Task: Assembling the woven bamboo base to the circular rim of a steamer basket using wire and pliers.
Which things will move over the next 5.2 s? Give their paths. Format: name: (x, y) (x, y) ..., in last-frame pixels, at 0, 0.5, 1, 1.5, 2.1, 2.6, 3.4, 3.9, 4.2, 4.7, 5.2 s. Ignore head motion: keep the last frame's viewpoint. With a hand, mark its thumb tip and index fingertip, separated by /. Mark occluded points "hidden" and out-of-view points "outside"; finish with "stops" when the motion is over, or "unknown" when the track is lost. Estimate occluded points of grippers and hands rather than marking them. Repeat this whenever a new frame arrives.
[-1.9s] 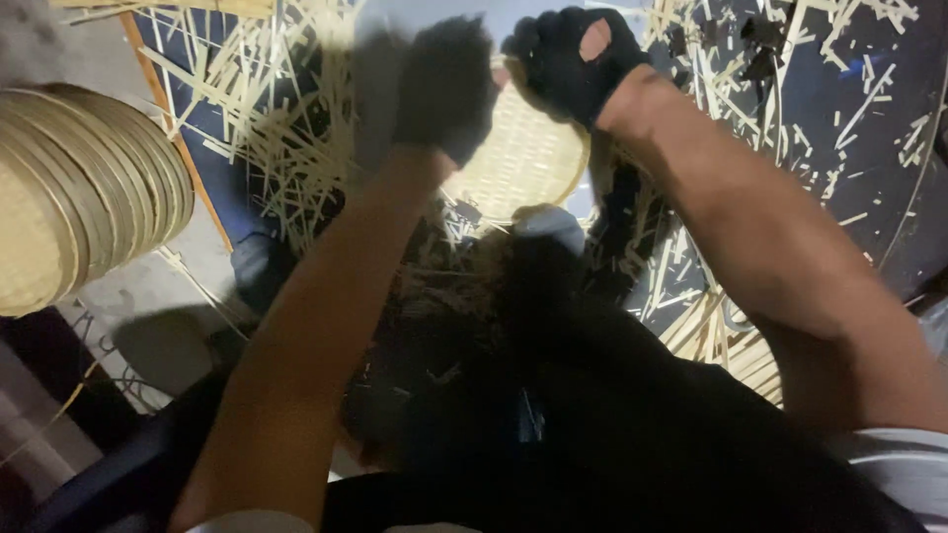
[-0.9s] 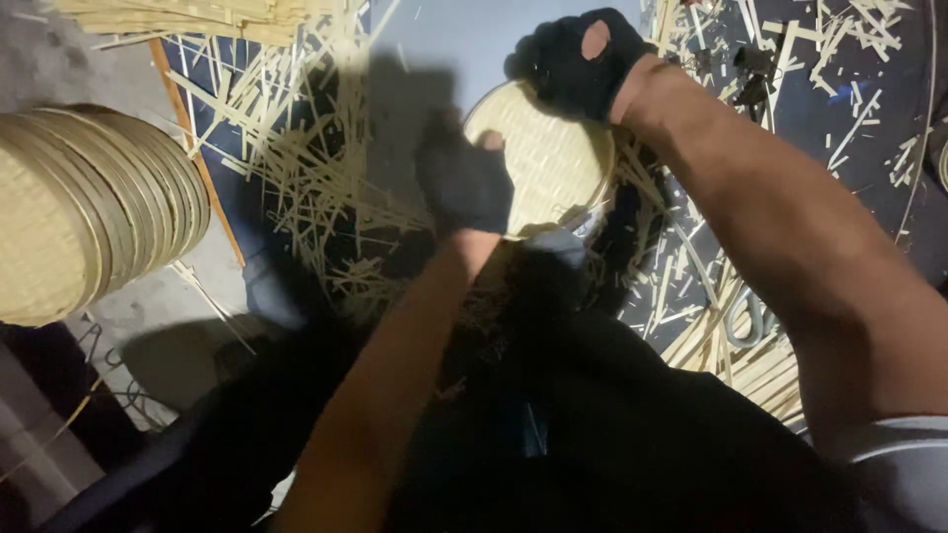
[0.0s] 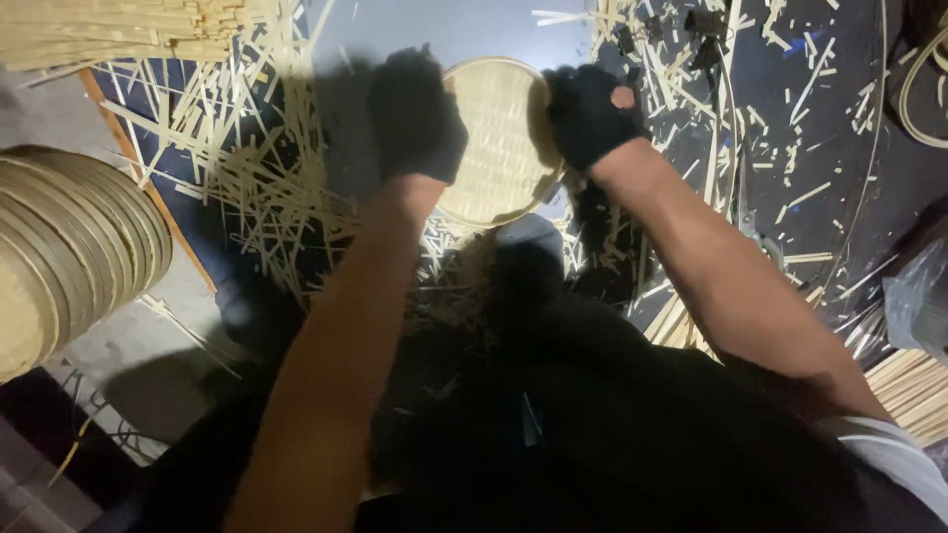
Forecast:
round woven bamboo tray: (489, 141) (489, 157) (490, 135) (499, 153) (494, 144) (491, 143) (497, 146) (499, 141) (502, 78) (501, 137) (541, 149)
black binder clip: hidden hidden hidden hidden hidden hidden (457, 39) (513, 64) outside (515, 58) hidden
left hand: (448, 83)/(438, 76) (471, 72)/(461, 57) (443, 70)/(433, 66) (466, 76)/(460, 68) (459, 73)/(460, 65) (475, 69)/(477, 66) (461, 78)/(468, 74) (442, 163)/(431, 117) (452, 135)/(430, 41) (429, 132)/(422, 108) (472, 139)/(469, 131)
right hand: (559, 79)/(533, 101) (476, 66)/(502, 74) (511, 70)/(525, 89) (511, 72)/(509, 65) (541, 87)/(541, 113) (533, 96)/(531, 91) (500, 87)/(504, 100) (564, 158)/(575, 111) (559, 135)/(578, 132) (548, 85)/(569, 81) (527, 104)/(528, 97)

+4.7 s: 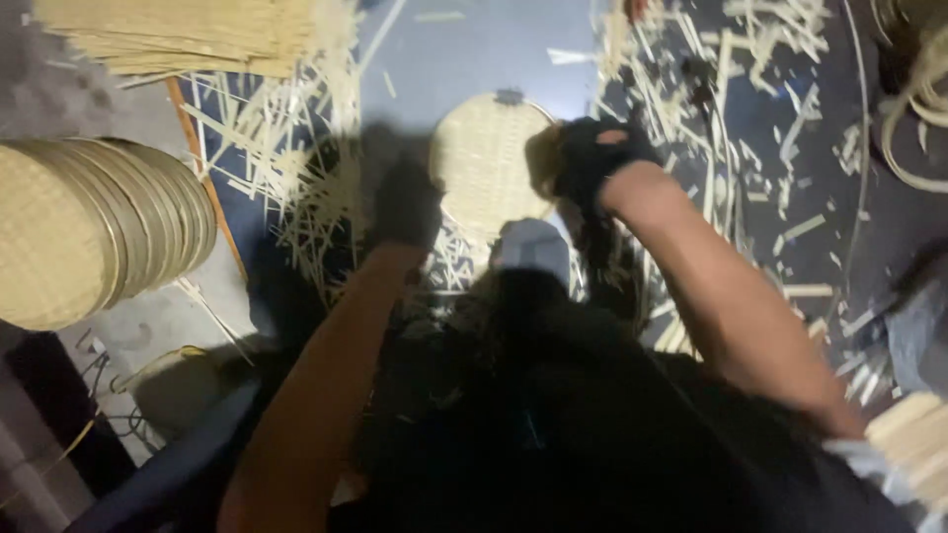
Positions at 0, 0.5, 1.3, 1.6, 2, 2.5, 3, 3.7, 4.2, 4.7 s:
round woven bamboo tray: (496, 163) (530, 172) (515, 166) (515, 159) (507, 178) (522, 168) (531, 180) (537, 182) (547, 193) (541, 177)
black binder clip: (508, 96) hidden hidden hidden (473, 232) hidden hidden hidden (535, 176) (539, 139)
left hand: (435, 160)/(429, 140) (470, 164)/(468, 157) (472, 140)/(475, 138) (465, 138)/(472, 136) (469, 169)/(481, 148) (472, 155)/(486, 134) (496, 158)/(495, 139) (510, 168)/(508, 143) (517, 200)/(530, 160) (498, 166)/(510, 133)
right hand: (533, 116)/(554, 114) (513, 130)/(517, 127) (485, 120)/(493, 123) (527, 95)/(536, 121) (515, 131)/(507, 125) (571, 113)/(555, 123) (545, 128)/(538, 133) (549, 144)/(541, 142) (562, 175)/(554, 165) (575, 136)/(565, 141)

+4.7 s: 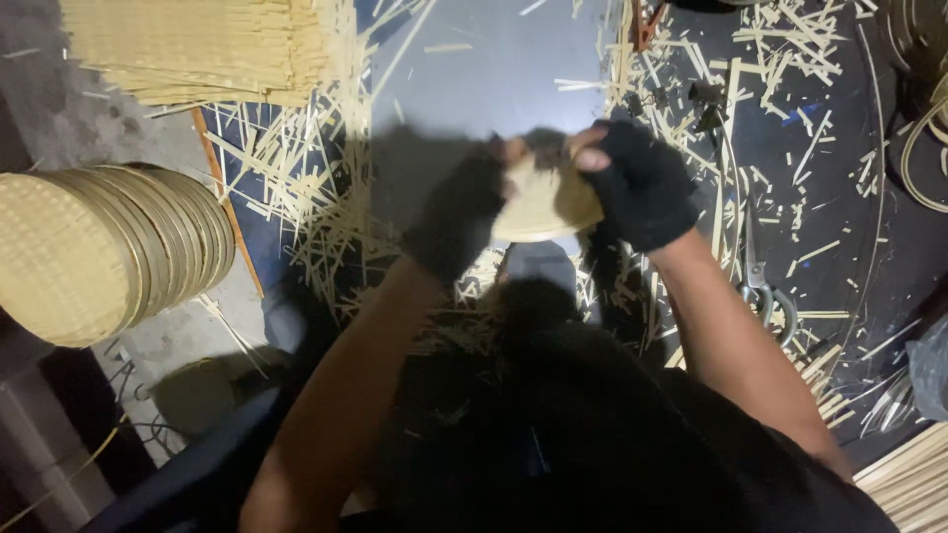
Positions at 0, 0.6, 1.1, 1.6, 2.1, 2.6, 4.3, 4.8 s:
round woven bamboo tray: (548, 190) (491, 174) (485, 204) (512, 155) outside outside hidden hidden
round woven bamboo tray: (56, 261) (56, 261) (56, 261) (56, 261) (56, 261) (56, 261) (94, 271) (82, 262)
black binder clip: (547, 152) (524, 113) hidden hidden hidden hidden hidden hidden
left hand: (506, 178)/(519, 146) (441, 225)/(439, 116) (444, 207)/(436, 99) (453, 294)/(386, 232) (436, 344)/(373, 274) (443, 315)/(393, 240) outside outside
right hand: (583, 149)/(572, 154) (532, 223)/(553, 126) (518, 191)/(544, 168) (595, 111)/(596, 101) unknown

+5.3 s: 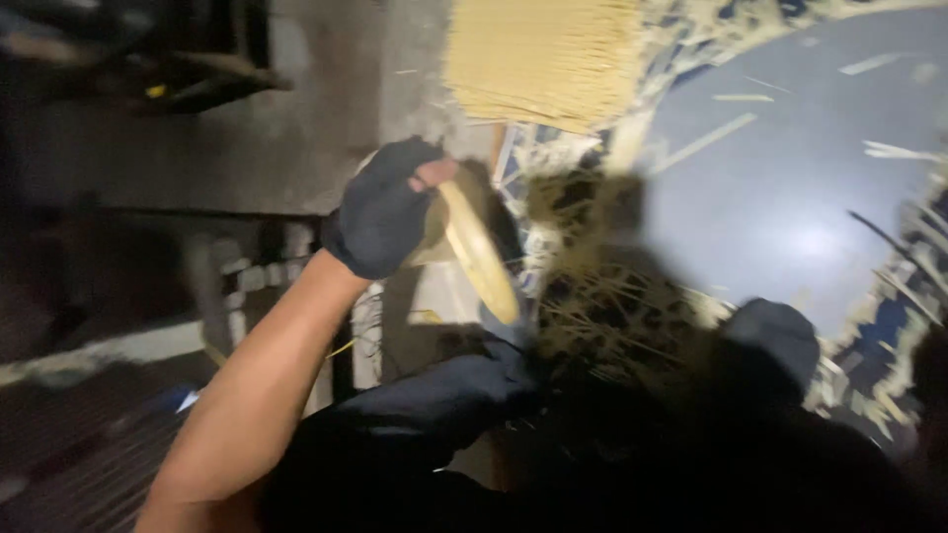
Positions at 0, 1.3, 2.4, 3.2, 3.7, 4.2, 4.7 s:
round woven bamboo tray: (471, 244) (689, 224) (693, 229) (682, 226) (681, 229) (677, 227) (668, 222)
black binder clip: hidden hidden hidden hidden outside (711, 161) (687, 162)
long curved bamboo strip: hidden outside (854, 300) (854, 306) (855, 314) hidden hidden
left hand: (433, 180)/(450, 161) (664, 183)/(663, 174) (673, 180)/(673, 178) (670, 178)/(668, 174) (667, 179)/(664, 177) stops

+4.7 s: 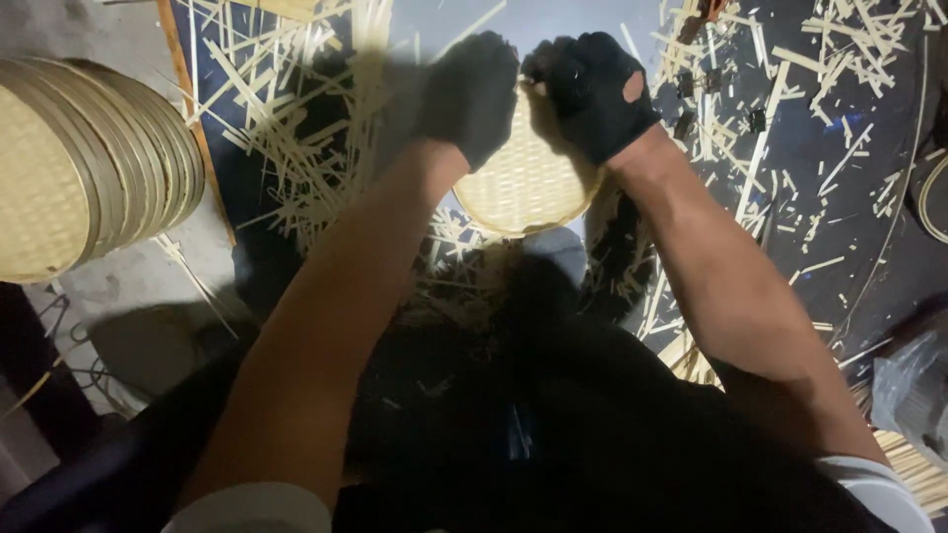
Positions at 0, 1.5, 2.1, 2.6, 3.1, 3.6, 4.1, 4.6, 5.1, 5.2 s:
round woven bamboo tray: (527, 160) (544, 168) (533, 168) (535, 167) (533, 167) (535, 163) (524, 168) (546, 151) (539, 162) (539, 164)
black binder clip: (533, 70) hidden hidden hidden hidden (527, 239) hidden hidden hidden hidden
left hand: (501, 84)/(502, 76) (495, 108)/(478, 101) (507, 87)/(507, 85) (497, 98)/(484, 77) (529, 84)/(525, 80) (496, 100)/(480, 83) (520, 88)/(514, 86) (508, 103)/(493, 92) (510, 92)/(515, 85) (509, 97)/(511, 88)
right hand: (545, 85)/(535, 81) (560, 92)/(563, 88) (608, 130)/(607, 156) (558, 100)/(560, 119) (601, 152)/(604, 170) (597, 84)/(571, 106) (588, 151)/(596, 174) (638, 79)/(628, 62) (566, 89)/(577, 84) (566, 90)/(577, 84)

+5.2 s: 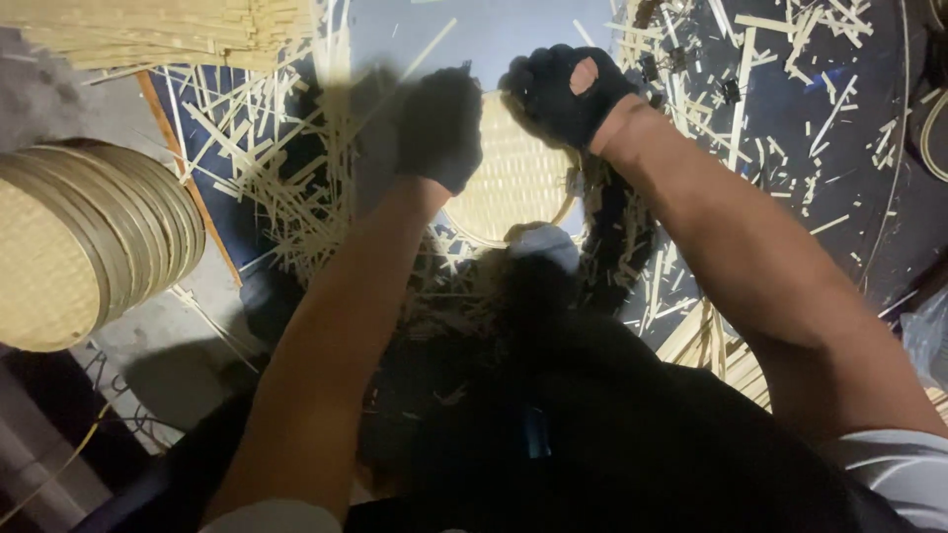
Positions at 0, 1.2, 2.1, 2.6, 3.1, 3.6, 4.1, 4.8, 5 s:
black binder clip: hidden hidden (475, 57) (522, 88) (569, 119) (568, 116) hidden hidden hidden
long curved bamboo strip: hidden (797, 157) (794, 135) (784, 100) (805, 112) (781, 129) (756, 146) stops
left hand: (463, 108)/(464, 99) (467, 123)/(453, 119) (472, 89)/(476, 82) (492, 91)/(487, 98) (498, 90)/(491, 90) (496, 91)/(492, 90) (490, 89)/(489, 90) (493, 97)/(493, 95) (494, 82)/(497, 88)
right hand: (514, 93)/(524, 86) (504, 93)/(506, 93) (558, 116)/(555, 133) (546, 117)/(538, 100) (644, 90)/(656, 69) (716, 81)/(718, 66) (537, 99)/(552, 104) (548, 100)/(548, 98) (539, 101)/(547, 106)

